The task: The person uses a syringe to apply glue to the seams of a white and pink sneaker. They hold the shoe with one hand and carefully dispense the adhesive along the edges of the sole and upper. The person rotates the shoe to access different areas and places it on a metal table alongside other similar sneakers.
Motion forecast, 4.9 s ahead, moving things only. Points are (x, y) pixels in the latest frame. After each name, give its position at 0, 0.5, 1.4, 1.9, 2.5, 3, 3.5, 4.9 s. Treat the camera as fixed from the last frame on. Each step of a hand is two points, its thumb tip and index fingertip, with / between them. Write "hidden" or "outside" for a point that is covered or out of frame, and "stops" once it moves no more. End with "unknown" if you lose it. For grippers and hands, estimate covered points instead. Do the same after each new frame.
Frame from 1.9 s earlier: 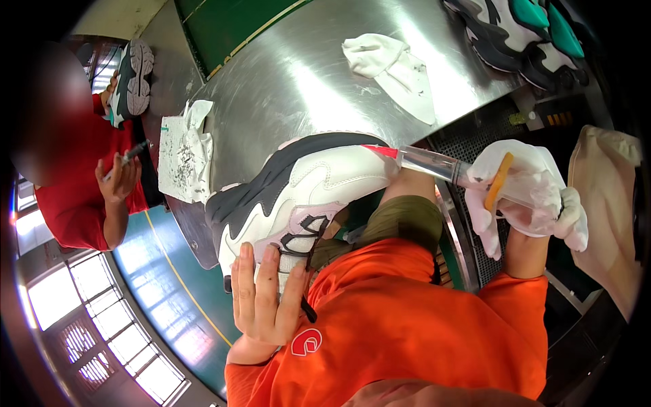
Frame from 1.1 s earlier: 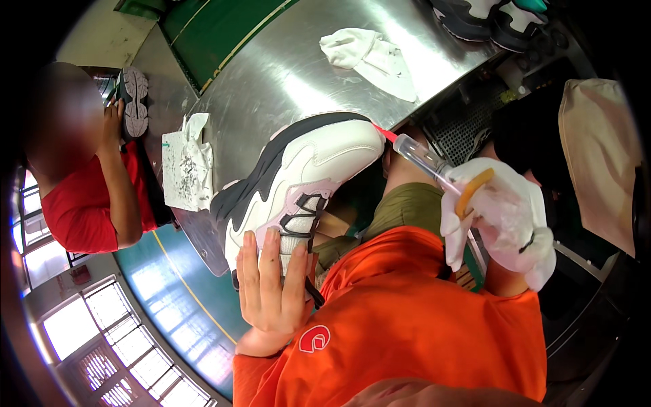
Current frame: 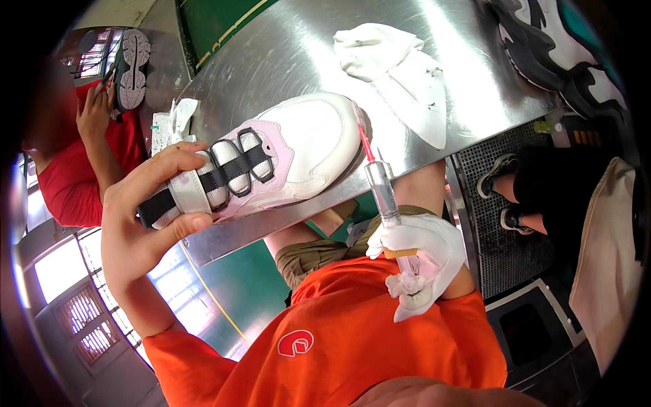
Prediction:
glue syringe with red tip: (388, 206) (390, 199) hidden (194, 277) (64, 335) (116, 191) (226, 198) (473, 194)
white and pink sneaker: (259, 163) (245, 172) (164, 301) (162, 282) (143, 293) (179, 239) (230, 239) (240, 242)
left hand: (213, 228)/(194, 164) (254, 130)/(280, 62) (134, 308)/(85, 253) (117, 259)/(80, 170) (98, 250)/(66, 187) (98, 196)/(100, 150) (118, 197)/(127, 158) (143, 181)/(141, 155)
right hand: (388, 295)/(397, 283) (397, 308)/(388, 241) (129, 186)/(135, 6) unknown

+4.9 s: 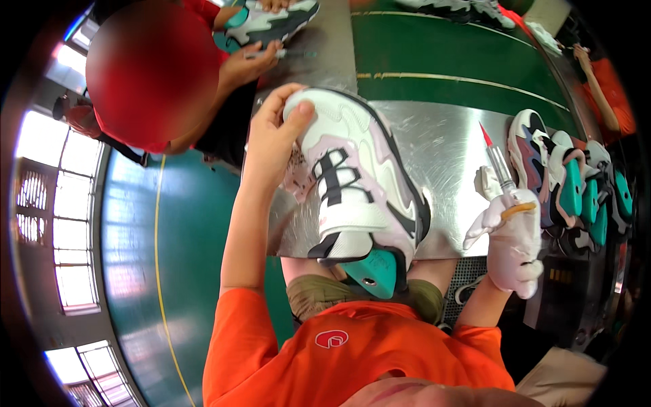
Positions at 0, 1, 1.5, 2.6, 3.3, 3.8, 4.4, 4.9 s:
glue syringe with red tip: (503, 178) (482, 218) (480, 217) (496, 229) (513, 238) (519, 228) (502, 241) (501, 270)
white and pink sneaker: (358, 188) (513, 59) (584, 114) (584, 114) hidden hidden hidden hidden
purple, black and pink sneaker: (531, 163) (531, 163) (531, 163) (472, 135) (376, 229) (401, 200) (426, 175) (538, 160)
left hand: (312, 105)/(307, 92) (477, 35)/(466, 42) (584, 181)/(546, 149) (496, 118)/(497, 96) (346, 289)/(361, 293) (366, 231)/(388, 213) (444, 157)/(440, 141) (562, 126)/(550, 125)
right hand: (521, 279)/(506, 183) (438, 263)/(477, 220) (439, 258)/(475, 215) (470, 255)/(490, 216) (504, 279)/(509, 226) (508, 268)/(518, 218) (473, 285)/(494, 242) (475, 322)/(490, 276)

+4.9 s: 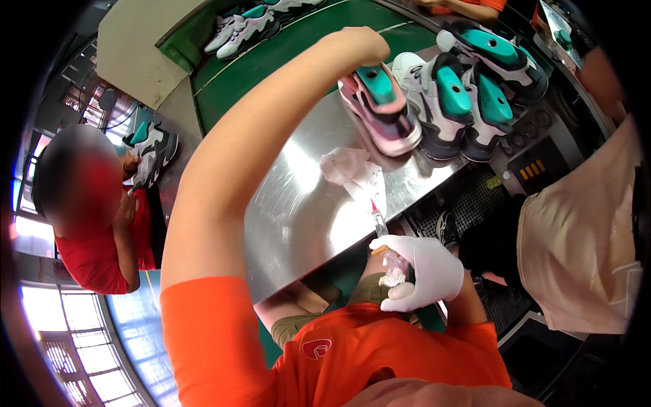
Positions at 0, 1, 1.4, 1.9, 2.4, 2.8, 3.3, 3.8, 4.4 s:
glue syringe with red tip: (384, 239) (340, 211) (359, 207) (334, 230) (277, 228) (275, 228) (277, 231) (287, 226) (294, 233)
white and pink sneaker: (435, 102) (473, 81) (226, 215) (246, 278) (246, 280) (246, 278) (249, 280) stops
left hand: (373, 56)/(366, 66) (441, 7)/(416, 19) (200, 291)/(207, 273) (238, 323)/(238, 321) stops
right hand: (384, 302)/(378, 251) (331, 263)/(336, 221) (359, 252)/(353, 205) (356, 258)/(349, 216) (325, 220)/(288, 208) (298, 203)/(283, 201) (295, 199)/(294, 198) (311, 199)/(306, 196) (334, 222)/(315, 215)

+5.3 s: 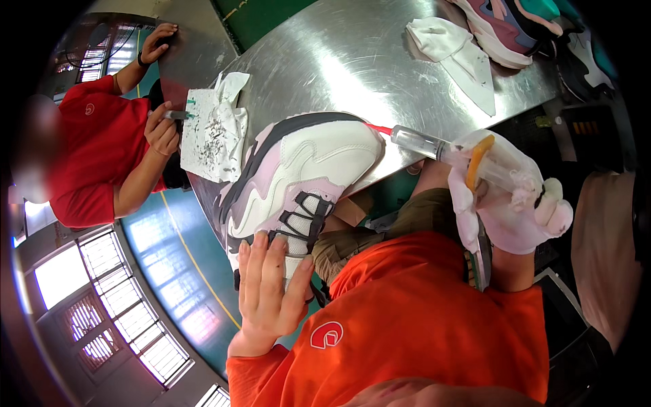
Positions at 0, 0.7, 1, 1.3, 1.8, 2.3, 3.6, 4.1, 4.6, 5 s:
glue syringe with red tip: (442, 152) (422, 175) (409, 173) (398, 178) (424, 95) (391, 103) (545, 128) (526, 108) (396, 101) (427, 131)
white and pink sneaker: (295, 183) (284, 183) (281, 162) (275, 153) (292, 176) (282, 174) (196, 325) (187, 345) (185, 279) (286, 244)
left hand: (300, 268)/(303, 254) (294, 264)/(292, 247) (266, 252)/(256, 225) (245, 230)/(224, 192) (285, 264)/(274, 255) (277, 260)/(275, 242) (206, 162)/(194, 59) (234, 191)/(202, 55) (179, 155)/(180, 81) (193, 156)/(204, 100)
right hand: (533, 136)/(516, 160) (483, 320)/(430, 180) (447, 311)/(423, 215) (424, 283)/(400, 212) (417, 227)/(405, 132) (393, 213)/(380, 124) unknown

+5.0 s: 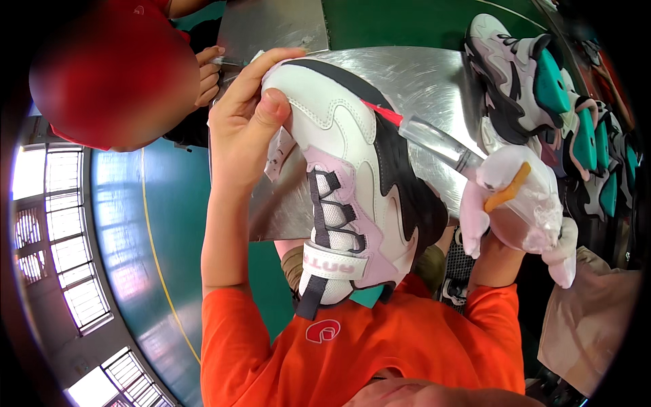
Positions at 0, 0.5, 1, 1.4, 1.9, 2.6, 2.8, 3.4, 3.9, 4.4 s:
glue syringe with red tip: (458, 156) (524, 143) (488, 195) (486, 196) (451, 203) (484, 149) (486, 152) (492, 144) (478, 139) (475, 165)
white and pink sneaker: (356, 183) (359, 186) outside outside (216, 4) stops
white and pink sneaker: (514, 83) (514, 83) (514, 83) (514, 83) (484, 36) (372, 126) (325, 169) (320, 180) (325, 171) (325, 186)
left hand: (280, 89)/(295, 55) (289, 78)/(305, 51) outside (230, 6)/(226, 19) (547, 54)/(522, 26) (376, 181)/(410, 156) (307, 244)/(319, 237) (306, 246)/(311, 228) (306, 237)/(308, 225) (295, 233)/(299, 228)
right hand: (526, 265)/(455, 169) (557, 278)/(541, 170) (454, 260)/(479, 198) (437, 259)/(476, 200) (430, 223)/(452, 176) (467, 174)/(479, 133) (473, 175)/(479, 131) (485, 175)/(491, 128) (482, 172)/(481, 132) (572, 234)/(486, 165)

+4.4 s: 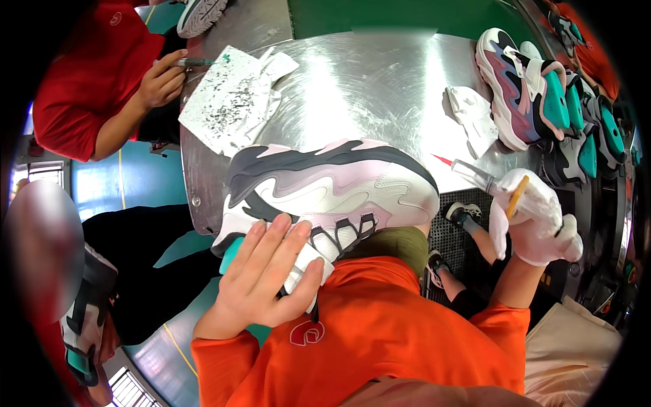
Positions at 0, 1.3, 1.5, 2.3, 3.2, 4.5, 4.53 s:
glue syringe with red tip: (488, 183) (449, 168) (450, 169) (454, 174) (476, 213) (466, 236) (465, 237)
white and pink sneaker: (325, 201) (323, 202) (325, 200) (322, 196) (311, 198) (323, 185) (323, 183)
left hand: (307, 261)/(314, 258) (308, 262)/(310, 263) (306, 259)/(310, 259) (302, 254)/(311, 249) (312, 268)/(319, 263) (321, 260)/(318, 247) (320, 258)/(316, 243)
right hand: (576, 251)/(496, 181) (482, 192)/(483, 160) (497, 162)/(513, 146) (498, 181)/(512, 170) (536, 263)/(483, 225) (488, 328)/(458, 236) (481, 331)/(457, 236)

